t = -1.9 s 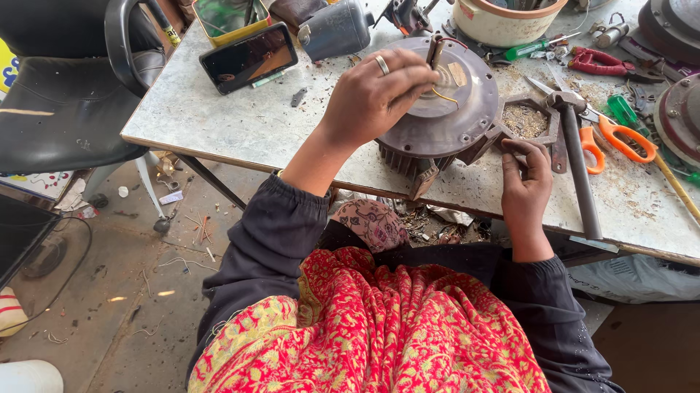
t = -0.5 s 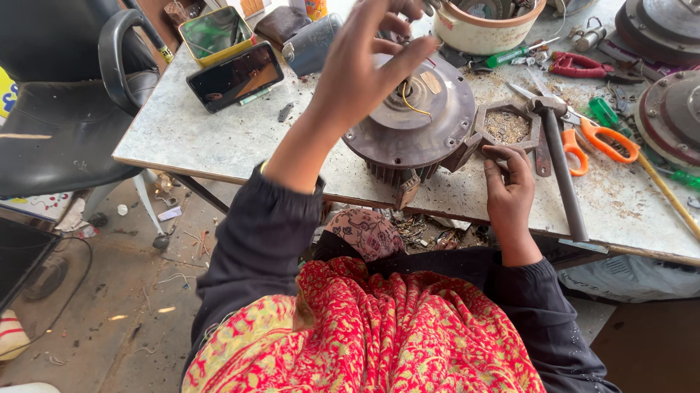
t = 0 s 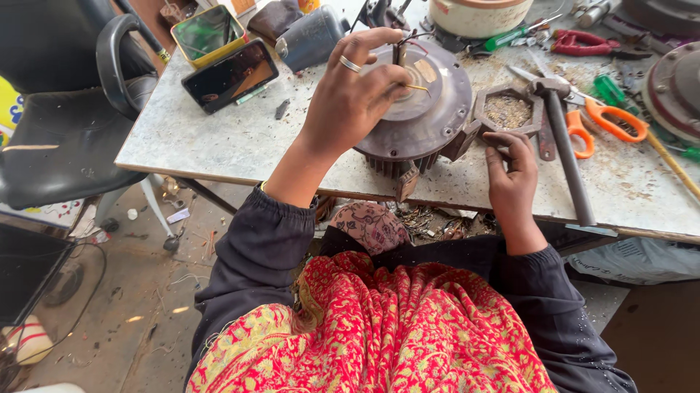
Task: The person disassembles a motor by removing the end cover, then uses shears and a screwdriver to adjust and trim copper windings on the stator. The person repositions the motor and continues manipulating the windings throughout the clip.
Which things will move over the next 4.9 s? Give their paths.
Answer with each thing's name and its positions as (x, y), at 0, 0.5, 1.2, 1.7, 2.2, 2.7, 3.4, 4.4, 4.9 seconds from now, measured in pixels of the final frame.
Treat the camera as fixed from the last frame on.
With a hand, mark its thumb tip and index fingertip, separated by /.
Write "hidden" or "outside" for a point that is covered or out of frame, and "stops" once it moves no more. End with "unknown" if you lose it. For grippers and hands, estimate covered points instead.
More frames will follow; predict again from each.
dark metal hammer: (564, 147) (564, 147) (564, 147) (564, 147) (561, 128) (619, 104) (537, 52) (490, 51) (473, 50)
left hand: (410, 92)/(403, 81) (407, 54)/(404, 42) (412, 46)/(417, 37) (414, 29)/(417, 45) (410, 31)/(415, 49) (368, 95)/(359, 71) (314, 128)/(303, 102) (311, 139)/(319, 113) (323, 140)/(319, 115)
right hand: (488, 149)/(487, 137) (491, 148)/(489, 137) (491, 150)/(489, 138) (485, 150)/(483, 139) (560, 154)/(577, 134) (599, 139)/(619, 116) (499, 107)/(486, 43) (503, 93)/(489, 60) (476, 95)/(467, 29)

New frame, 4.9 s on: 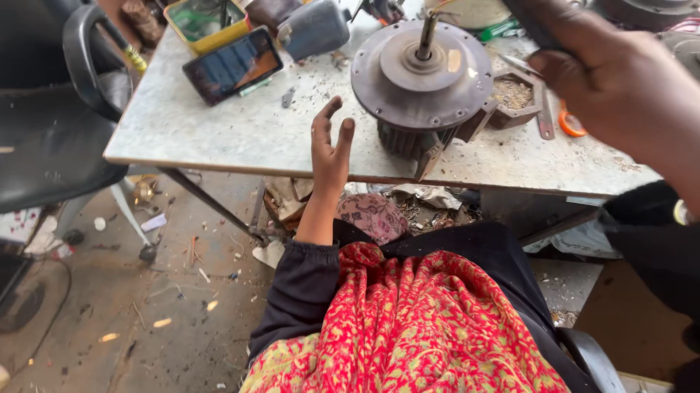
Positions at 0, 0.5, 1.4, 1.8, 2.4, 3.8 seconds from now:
dark metal hammer: (536, 20) (620, 95) (647, 245) (567, 94) hidden hidden
left hand: (351, 124)/(339, 101) (226, 107)/(170, 53) (221, 99)/(182, 51) (298, 105)/(260, 81) (305, 91)/(285, 72) (403, 144)/(352, 66)
right hand: (535, 64)/(528, 0) (627, 161)/(645, 100) (635, 221)/(627, 245) (602, 154)/(603, 105) (551, 77)/(546, 13) (539, 56)/outside

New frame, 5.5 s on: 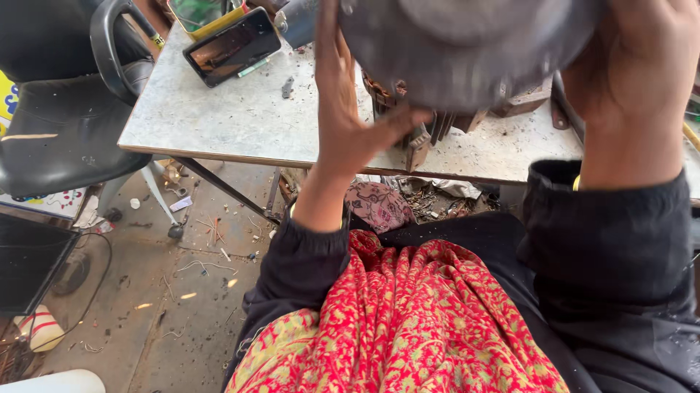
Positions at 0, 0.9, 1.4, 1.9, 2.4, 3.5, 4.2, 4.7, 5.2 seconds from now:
round grey motor end cover: (468, 35) (422, 171) (475, 250) (567, 234) (591, 238) outside hidden hidden hidden
finned motor with copper-wound stator: (421, 120) (421, 120) (421, 120) (421, 120) (421, 120) (421, 120) (421, 120) (405, 95) (397, 101)
left hand: (424, 123)/(337, 18) (372, 207)/(366, 185) (397, 245)/(404, 199) (389, 269)/(398, 236) (390, 271)/(400, 237) (338, 267)/(341, 248) (323, 238)/(320, 213) (351, 102)/(353, 85) (372, 131)/(363, 96)

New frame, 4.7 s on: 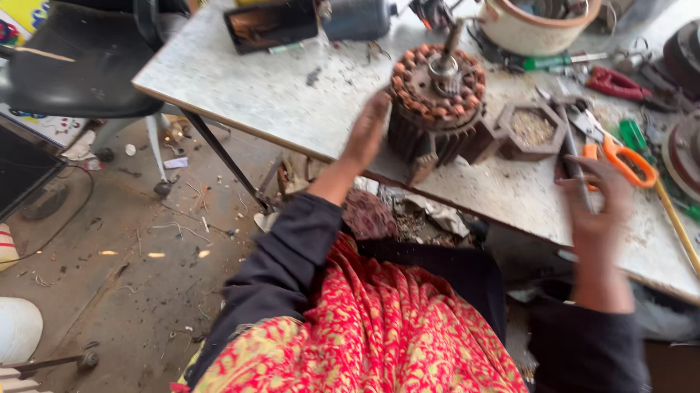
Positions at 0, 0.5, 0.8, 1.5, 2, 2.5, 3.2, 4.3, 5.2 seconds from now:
finned motor with copper-wound stator: (436, 105) (430, 110) (435, 108) (447, 113) (449, 112) (451, 114) (446, 106) (447, 110) (449, 114)
orange-handled scissors: (604, 142) (604, 142) (604, 142) (604, 142) (604, 142) (604, 142) (604, 142) (604, 142) (628, 143)
left hand: (382, 100)/(386, 86) (395, 131)/(394, 99) (396, 132)/(396, 99) (415, 178)/(405, 97) (412, 175)/(405, 101) (413, 176)/(407, 101) (415, 180)/(405, 102) (421, 144)/(425, 57) (450, 167)/(420, 72)
right hand: (559, 189)/(578, 163) (477, 157)/(499, 132) (477, 162)/(497, 145) (471, 183)/(497, 171) (502, 177)/(495, 166) (518, 164)/(500, 161) (471, 131)/(470, 112) (582, 210)/(587, 187) (626, 177)/(655, 163)

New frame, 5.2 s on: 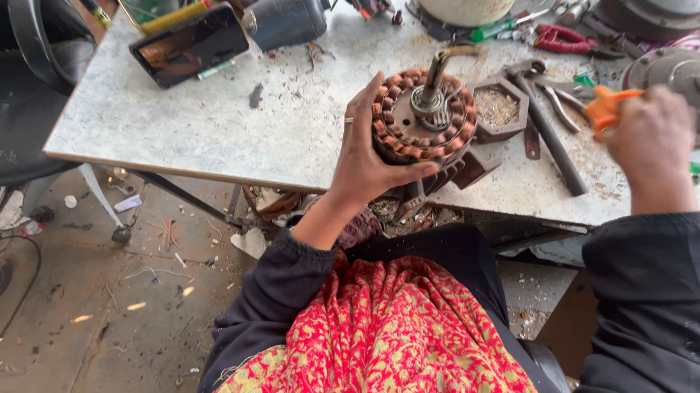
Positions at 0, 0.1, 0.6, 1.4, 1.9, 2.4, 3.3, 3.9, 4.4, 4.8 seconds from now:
orange-handled scissors: (596, 100) (604, 94) (615, 198) (596, 238) (534, 223) (541, 239) (534, 240) (550, 188) (543, 137) (553, 135)
left hand: (434, 176)/(380, 80) (444, 172)/(382, 87) (414, 179)/(362, 94) (420, 184)/(374, 99) (425, 185)/(381, 100) (420, 182)/(375, 100) (416, 177)/(384, 123) (440, 158)/(429, 153) (440, 157)/(430, 155) (445, 157)/(424, 151)
right hand: (597, 133)/(623, 114) (621, 123)/(641, 114) (637, 242)/(614, 222) (633, 306)/(646, 277) (541, 260)/(564, 240) (589, 282)/(551, 262) (527, 290)/(528, 270) (555, 231)/(579, 220) (542, 180)/(564, 174) (508, 165)/(517, 155)

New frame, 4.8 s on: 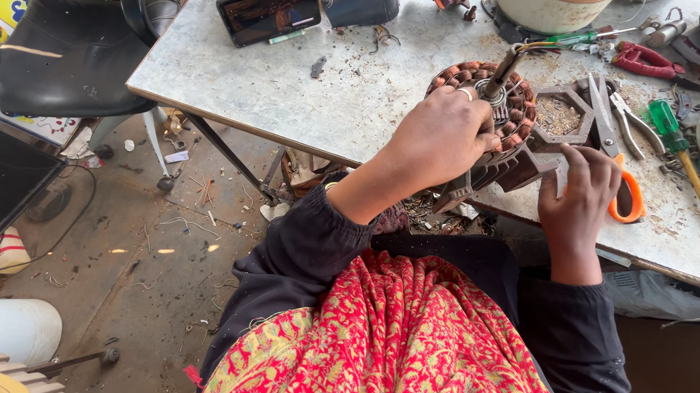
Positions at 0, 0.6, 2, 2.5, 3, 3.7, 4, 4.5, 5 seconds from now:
left hand: (499, 142)/(477, 133) (506, 138)/(500, 132) (494, 136)/(480, 125) (491, 122)/(489, 106) (477, 127)/(476, 118) (476, 146)/(467, 130) (476, 147)/(464, 130) (508, 149)/(508, 128) (486, 121)/(466, 115)
right hand: (560, 171)/(572, 161) (567, 173)/(575, 161) (567, 181)/(572, 171) (571, 181)/(576, 170) stops

